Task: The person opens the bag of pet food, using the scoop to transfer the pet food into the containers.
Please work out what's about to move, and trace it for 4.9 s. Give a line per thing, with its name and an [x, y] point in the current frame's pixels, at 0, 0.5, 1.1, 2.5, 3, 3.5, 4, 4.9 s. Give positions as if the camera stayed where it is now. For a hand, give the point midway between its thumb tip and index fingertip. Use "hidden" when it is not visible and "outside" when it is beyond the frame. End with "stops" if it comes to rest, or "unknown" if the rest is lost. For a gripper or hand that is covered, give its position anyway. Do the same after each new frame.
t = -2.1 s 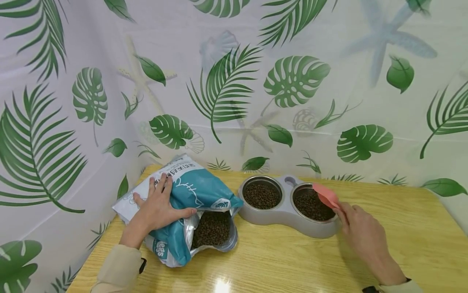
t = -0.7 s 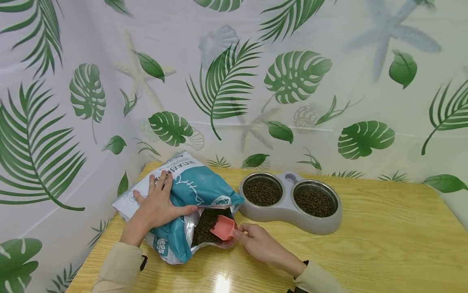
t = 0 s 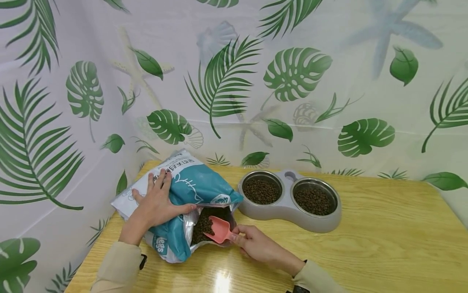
pink plastic scoop: [223, 232] [224, 229] [252, 201] [325, 196] [329, 194] [276, 218] [243, 240] [232, 237]
right hand: [237, 232] [244, 232] [270, 209] [332, 202] [333, 200] [294, 224] [261, 241] [245, 236]

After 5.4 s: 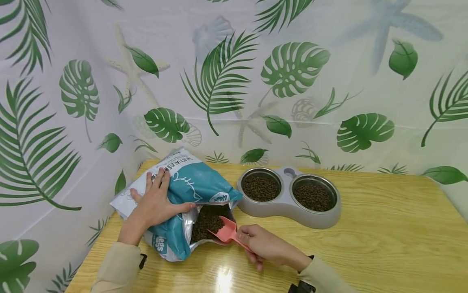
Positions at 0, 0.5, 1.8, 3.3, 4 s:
pink plastic scoop: [229, 233] [228, 229] [322, 194] [270, 222] [229, 233]
right hand: [243, 233] [247, 232] [330, 196] [293, 225] [248, 234]

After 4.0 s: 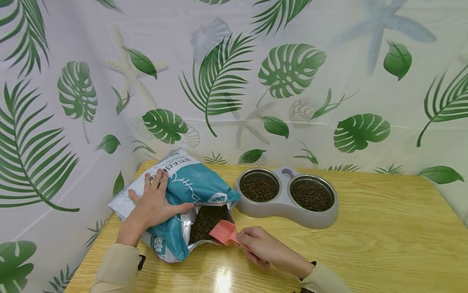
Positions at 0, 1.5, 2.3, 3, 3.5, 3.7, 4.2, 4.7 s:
pink plastic scoop: [227, 234] [243, 215] [327, 194] [331, 188] [361, 206] [362, 208] stops
right hand: [246, 234] [266, 222] [332, 196] [341, 195] [364, 210] [362, 214] [361, 223] [351, 221]

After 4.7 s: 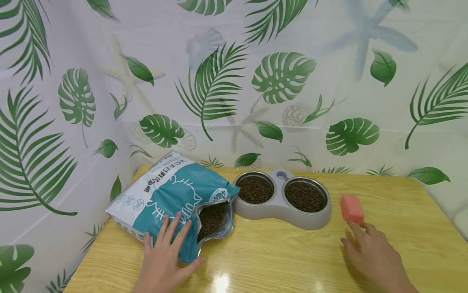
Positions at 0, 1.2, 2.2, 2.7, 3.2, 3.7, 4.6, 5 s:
teal and white pet food bag: [173, 203] [173, 202] [150, 193] [149, 189] [151, 192] [152, 195] [153, 196] [154, 198]
left hand: [208, 230] [202, 244] [117, 184] [105, 174] [114, 176] [128, 178] [137, 175] [149, 176]
right hand: [342, 221] [236, 193] [210, 148] [200, 143] [195, 152] [188, 160] [189, 158] [186, 163]

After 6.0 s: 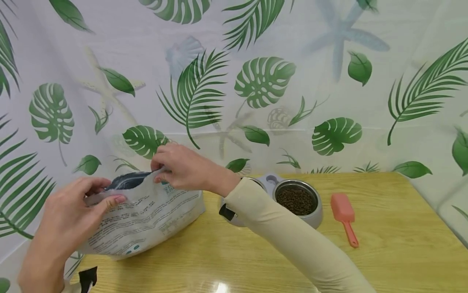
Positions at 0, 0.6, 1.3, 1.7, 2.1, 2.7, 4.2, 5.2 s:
teal and white pet food bag: [139, 212] [138, 212] [137, 213] [138, 213] [138, 213] [138, 213] [129, 206] [129, 183]
left hand: [136, 190] [138, 190] [146, 186] [148, 187] [138, 193] [149, 189] unknown
right hand: [169, 176] [166, 176] [160, 180] [158, 184] [167, 179] [162, 185] [198, 174] [192, 161]

